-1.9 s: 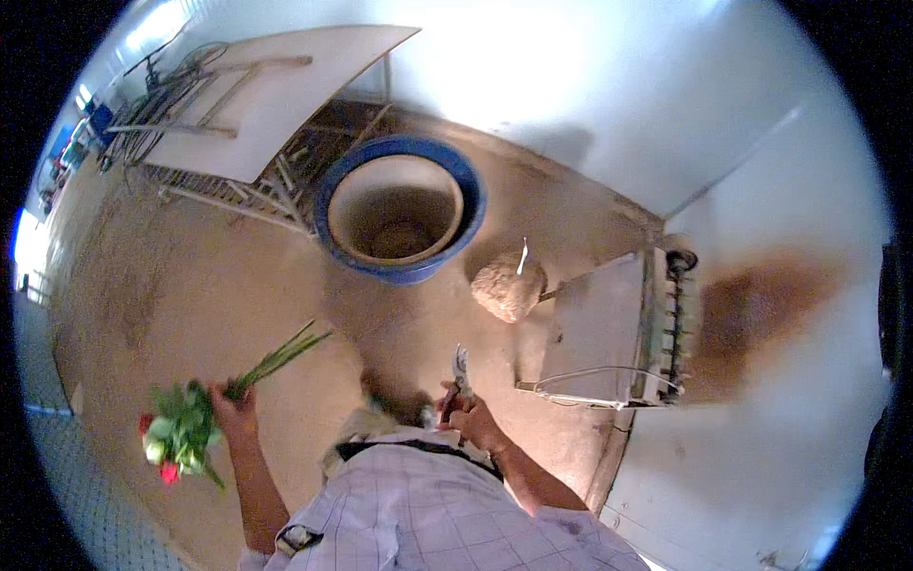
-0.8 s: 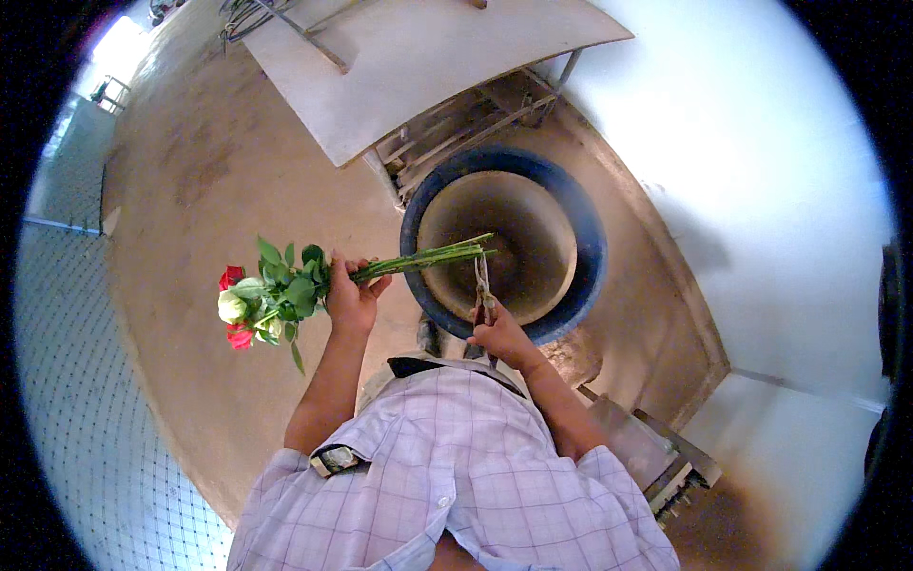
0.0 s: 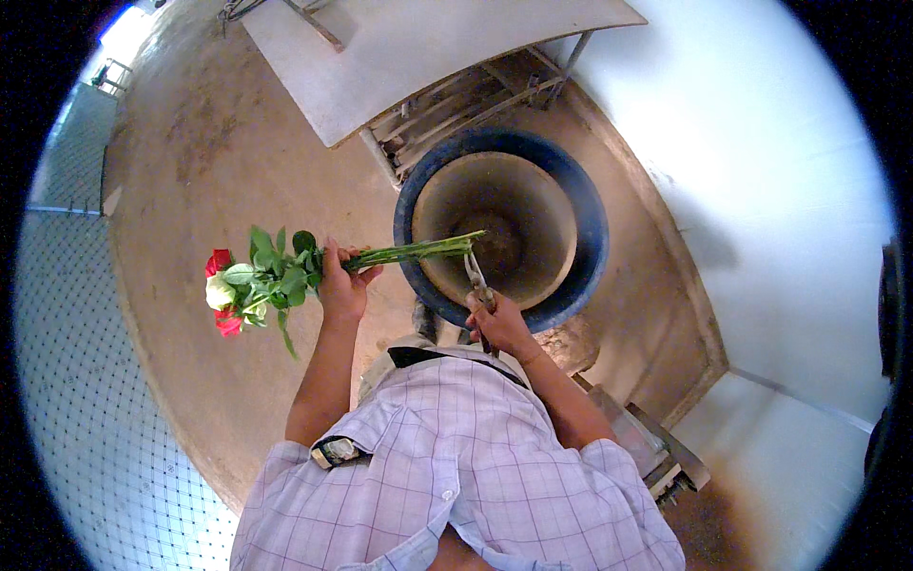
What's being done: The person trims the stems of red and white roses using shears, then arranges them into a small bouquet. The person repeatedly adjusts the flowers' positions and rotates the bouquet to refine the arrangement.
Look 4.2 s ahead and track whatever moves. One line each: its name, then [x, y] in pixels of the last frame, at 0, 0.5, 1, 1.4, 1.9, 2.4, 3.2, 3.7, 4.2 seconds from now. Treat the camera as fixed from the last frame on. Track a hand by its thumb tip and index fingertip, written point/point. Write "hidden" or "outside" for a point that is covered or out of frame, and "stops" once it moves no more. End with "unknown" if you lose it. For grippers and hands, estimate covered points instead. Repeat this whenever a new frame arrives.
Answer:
bunch of red and white roses: [300, 270] [277, 277] [366, 247] [359, 225] [353, 227] [364, 239] [334, 242] [328, 219] [318, 161]
pruning shears: [482, 293] [555, 299] [497, 241] [518, 259] [562, 259] [547, 269] [517, 250] [516, 257] [485, 216]
left hand: [327, 246]/[344, 259] [299, 245]/[320, 252] [393, 211]/[419, 222] [399, 181]/[425, 192] [382, 196]/[403, 210] [404, 213]/[420, 233] [350, 212]/[366, 219] [362, 191]/[381, 197] [388, 151]/[398, 170]
right hand: [471, 300]/[473, 306] [539, 311]/[535, 312] [472, 242]/[477, 218] [494, 272]/[496, 222] [552, 281]/[546, 252] [536, 280]/[534, 274] [507, 269]/[505, 248] [510, 270]/[504, 260] [491, 199]/[475, 206]

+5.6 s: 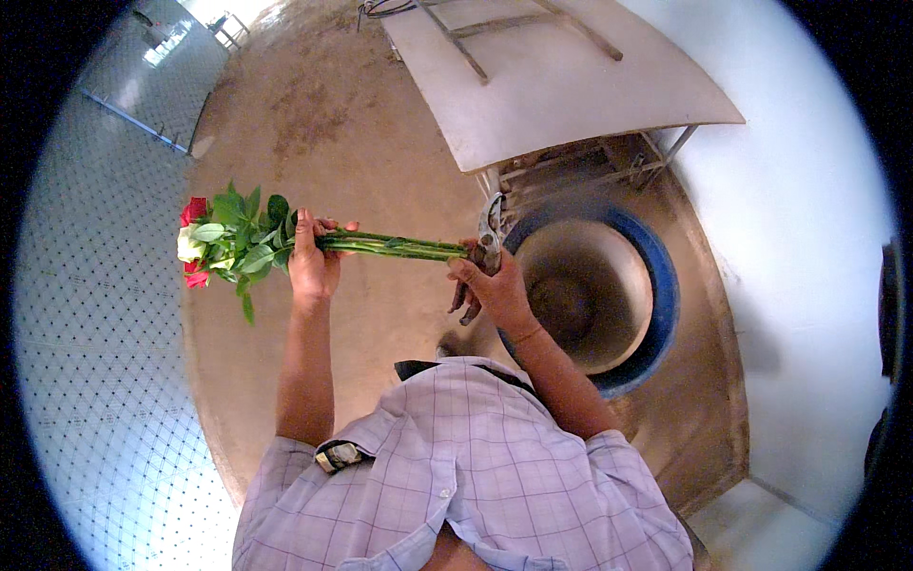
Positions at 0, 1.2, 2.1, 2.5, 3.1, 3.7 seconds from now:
bunch of red and white roses: [277, 240] [235, 243] [251, 239] [262, 260] [192, 259] [203, 238]
pruning shears: [485, 254] [430, 191] [401, 224] [432, 258] [328, 237] [256, 263]
left hand: [298, 214]/[316, 231] [251, 217]/[262, 221] [266, 218]/[279, 219] [282, 262]/[278, 259] [204, 235]/[217, 239] [218, 209]/[233, 209]
right hand: [457, 263]/[462, 250] [421, 226]/[415, 201] [398, 239]/[400, 234] [422, 264]/[430, 265] [325, 254]/[335, 237] [254, 261]/[256, 235]

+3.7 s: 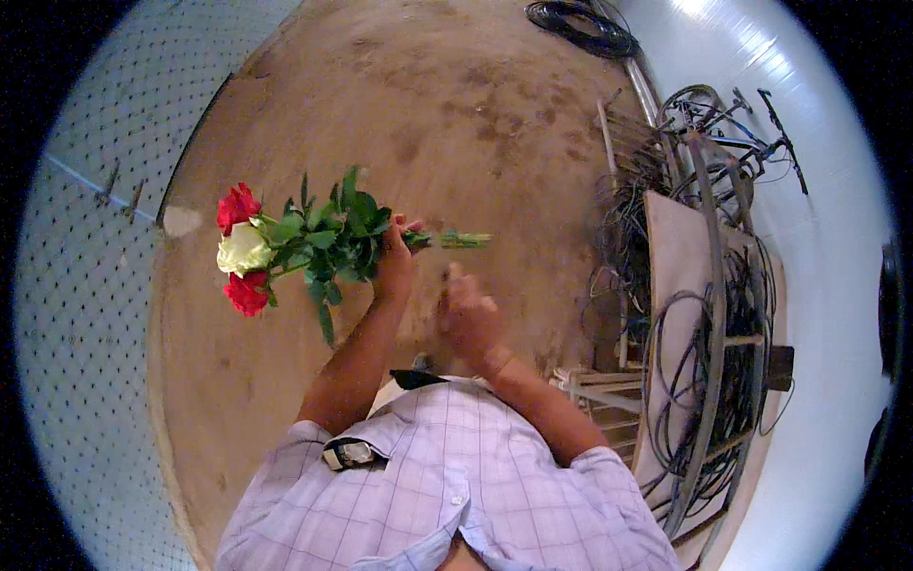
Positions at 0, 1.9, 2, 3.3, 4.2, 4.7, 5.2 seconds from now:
bunch of red and white roses: [342, 243] outside outside outside outside outside outside
pruning shears: [452, 303] [545, 2] outside outside outside outside outside
left hand: [391, 211]/[404, 216] outside outside outside outside outside outside
right hand: [447, 299]/[456, 267] outside/[539, 2] outside outside outside outside outside

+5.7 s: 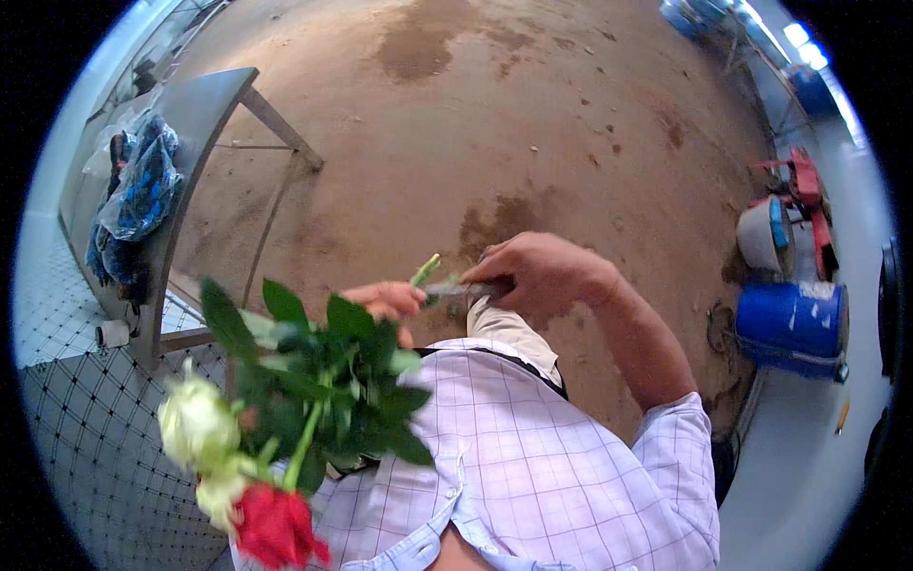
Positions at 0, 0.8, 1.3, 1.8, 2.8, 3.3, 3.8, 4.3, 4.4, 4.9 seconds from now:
bunch of red and white roses: [328, 388] [343, 69] outside outside outside outside outside outside stops
pruning shears: [488, 287] [483, 53] outside outside outside outside outside outside outside outside
left hand: [399, 329]/[396, 314] [359, 51]/[375, 59] outside outside outside outside outside outside outside outside
right hand: [504, 299]/[475, 277] [484, 62]/[482, 53] [466, 1]/[475, 5] outside outside outside outside outside outside outside

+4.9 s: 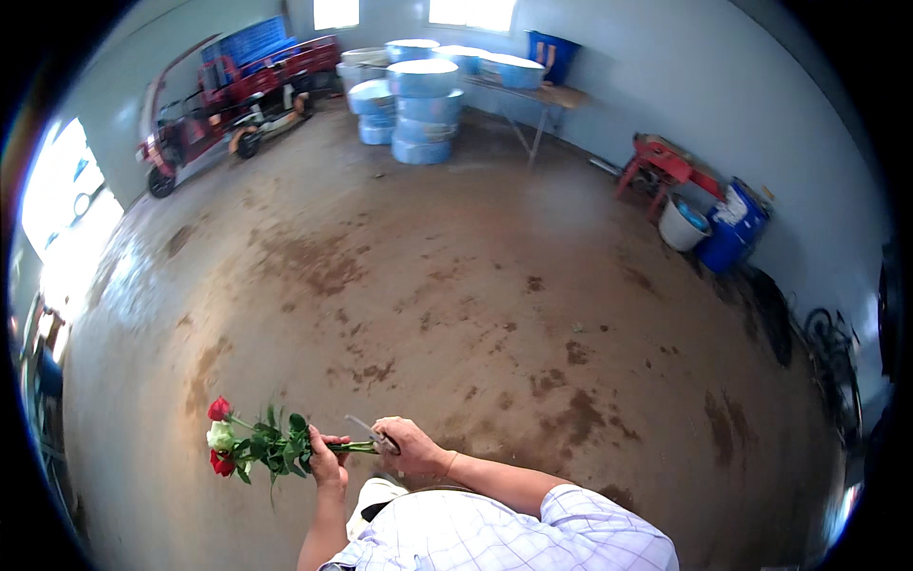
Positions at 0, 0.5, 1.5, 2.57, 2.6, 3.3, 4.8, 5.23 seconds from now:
bunch of red and white roses: [285, 447] [283, 434] [247, 407] [149, 406] [140, 397] [48, 354] hidden hidden
pruning shears: [381, 437] [546, 474] [533, 373] hidden hidden hidden hidden hidden
left hand: [305, 428]/[326, 440] [305, 413]/[323, 427] [243, 384]/[258, 392] [136, 418]/[143, 411] [126, 410]/[133, 402] [54, 377]/[55, 363] unknown
right hand: [380, 444]/[379, 432] [536, 484]/[541, 486] [527, 388]/[533, 384] [350, 144]/[351, 142] [337, 154]/[338, 153] [39, 337]/[40, 341] unknown

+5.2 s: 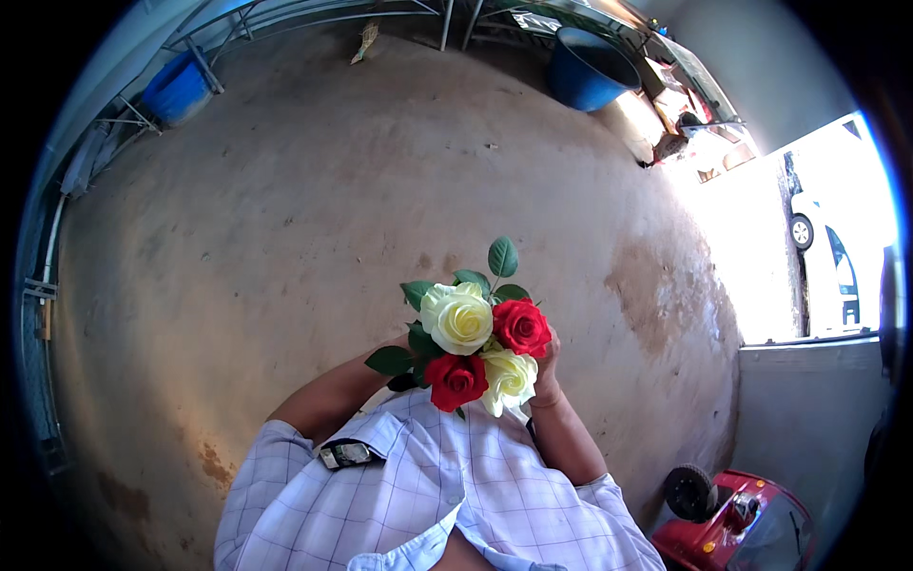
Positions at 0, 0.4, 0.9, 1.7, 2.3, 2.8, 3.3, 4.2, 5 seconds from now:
bunch of red and white roses: [471, 350] [490, 179] [505, 74] [507, 5] outside outside outside [614, 20] [640, 32]
left hand: [445, 295]/[447, 307] [461, 162]/[460, 165] [480, 71]/[477, 70] [481, 8]/[476, 7] outside outside/[486, 0] [526, 2]/[522, 4] [622, 28]/[619, 31] [641, 42]/[641, 46]
right hand: [485, 351]/[496, 322] [508, 163]/[510, 148] [524, 54]/[519, 51] outside outside outside outside [652, 98]/[650, 101] [678, 145]/[679, 149]

